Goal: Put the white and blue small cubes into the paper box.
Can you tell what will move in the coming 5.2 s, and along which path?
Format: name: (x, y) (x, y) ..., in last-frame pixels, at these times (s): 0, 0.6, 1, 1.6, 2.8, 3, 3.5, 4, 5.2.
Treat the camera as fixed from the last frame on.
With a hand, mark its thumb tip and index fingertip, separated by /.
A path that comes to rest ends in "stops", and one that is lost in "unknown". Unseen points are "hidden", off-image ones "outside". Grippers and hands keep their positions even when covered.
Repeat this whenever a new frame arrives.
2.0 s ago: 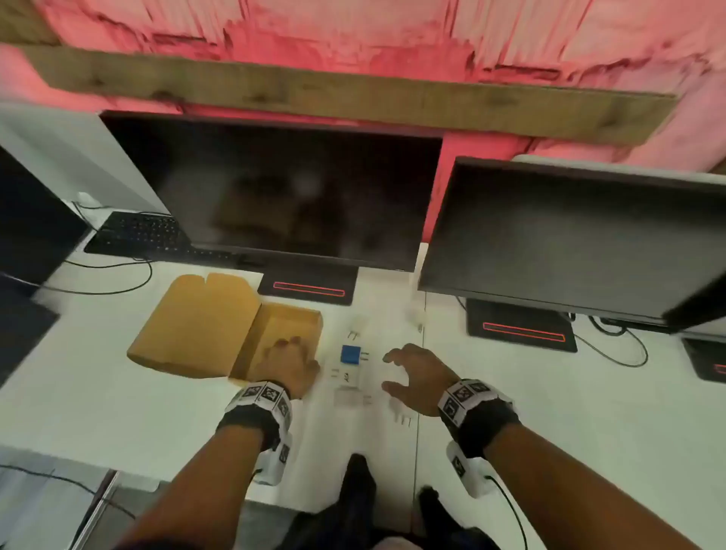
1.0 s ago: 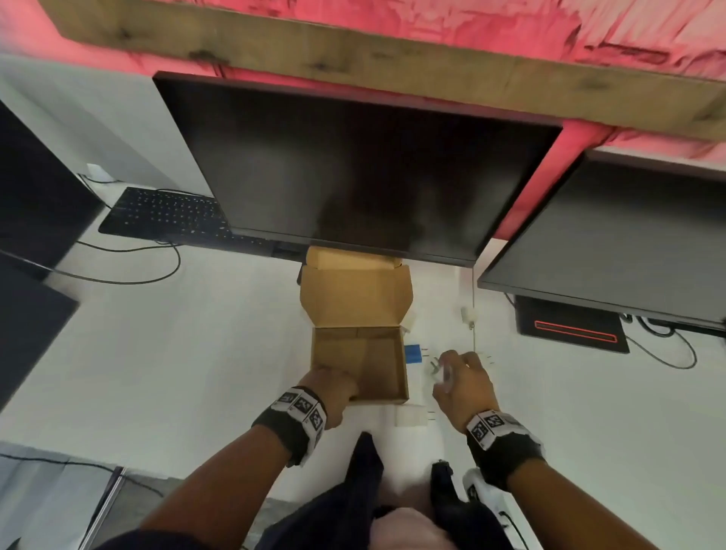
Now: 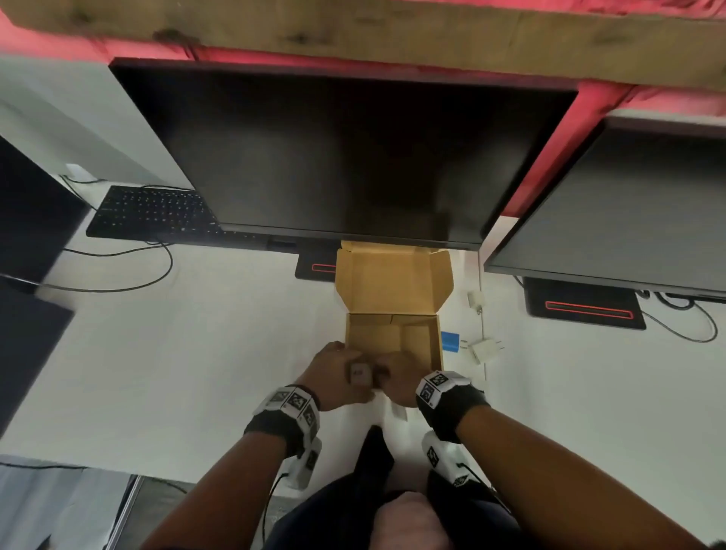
blue charger cube: (450, 341) (450, 341) (450, 341) (450, 341) (450, 341) (450, 341) (450, 341) (450, 341) (408, 347)
long white charger cube: (399, 411) (429, 411) (427, 412) hidden (414, 367) stops
white charger cube: (485, 349) (485, 349) (485, 349) (485, 349) (476, 354) (465, 330) (373, 362) (380, 373) (380, 373)
left hand: (371, 393)/(364, 369) (353, 387)/(357, 357) (354, 387)/(354, 361) (356, 387)/(349, 363) (357, 389)/(355, 363) (358, 389)/(356, 362) (357, 389)/(352, 361) (372, 402)/(366, 358) (377, 389)/(370, 356)
right hand: (371, 372)/(363, 379) (431, 417)/(431, 403) (436, 423)/(426, 399) (404, 354)/(409, 353) (470, 352)/(472, 344) (459, 342)/(465, 316) (374, 367)/(369, 353) (396, 351)/(378, 345) (408, 359)/(395, 334)

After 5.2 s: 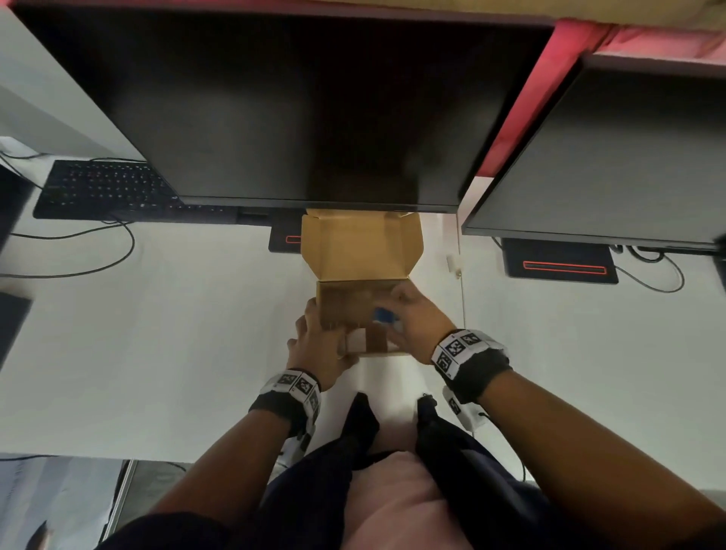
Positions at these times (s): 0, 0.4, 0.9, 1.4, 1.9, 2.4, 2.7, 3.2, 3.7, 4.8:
blue charger cube: (385, 315) (373, 342) stops
white charger cube: (456, 357) (456, 357) (456, 357) (448, 316) (371, 305) (342, 316) (345, 319) stops
small white charger cube: (454, 263) (454, 263) (454, 263) (454, 263) (454, 263) (454, 263) (454, 263) (454, 263) (454, 263) (444, 282)
left hand: (359, 359)/(351, 326) (358, 359)/(354, 325) (357, 361)/(353, 319) (359, 363)/(349, 306) (367, 354)/(338, 285) (375, 358)/(331, 282) (371, 353)/(343, 291) (347, 351)/(347, 311) stops
right hand: (388, 327)/(375, 303) (389, 335)/(388, 337) (451, 328)/(457, 318) (436, 334)/(451, 301) (367, 321)/(379, 300) (340, 314)/(350, 326) (353, 323)/(351, 324) (355, 319)/(346, 322) (359, 328)/(356, 323) (439, 291)/(442, 279)

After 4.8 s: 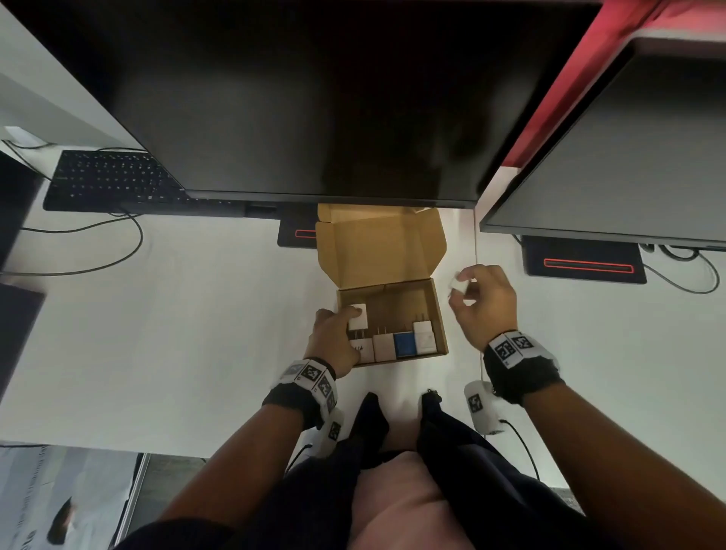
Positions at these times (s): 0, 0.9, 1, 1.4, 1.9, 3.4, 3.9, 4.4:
brown cardboard box: (386, 291) (384, 286) (384, 286) (383, 286) (341, 293) (362, 288) stops
white charger cube: (357, 316) (356, 317) (356, 317) (353, 319) (315, 322) (338, 323) stops
small white charger cube: (459, 286) (368, 318) (368, 319) (359, 323) (341, 330) stops
slim white charger cube: hidden hidden hidden hidden (409, 264) (376, 312) stops
left hand: (355, 350)/(358, 311) (355, 349)/(357, 312) (356, 350)/(356, 311) (355, 351)/(353, 312) (317, 356)/(312, 314) (343, 354)/(339, 315) stops
right hand: (453, 291)/(457, 279) (380, 324)/(379, 321) (384, 323)/(376, 317) (390, 326)/(368, 325) (415, 295)/(403, 292) (365, 327)/(371, 301) (364, 325)/(372, 302) (395, 315)/(387, 319)

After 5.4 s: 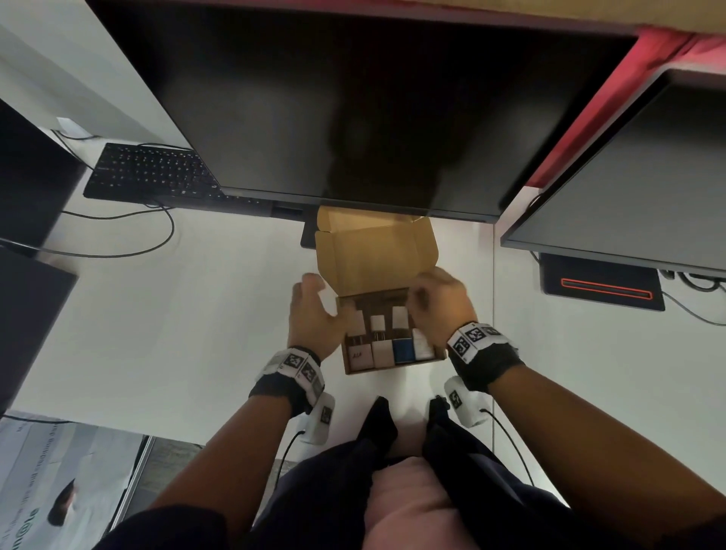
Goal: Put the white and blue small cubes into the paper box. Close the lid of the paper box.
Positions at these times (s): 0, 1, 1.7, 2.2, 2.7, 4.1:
brown cardboard box: (385, 296) (388, 343) (399, 391) (449, 358) (464, 340) (463, 290)
left hand: (352, 302)/(328, 284) (289, 294)/(330, 317) (359, 391)/(342, 344) (412, 354)/(412, 364) (428, 350)/(426, 331) (423, 327)/(437, 299)
right hand: (410, 295)/(408, 294) (477, 273)/(440, 298) (437, 387)/(437, 361) (485, 372)/(496, 375) (504, 375)/(512, 365) (498, 342)/(502, 315)

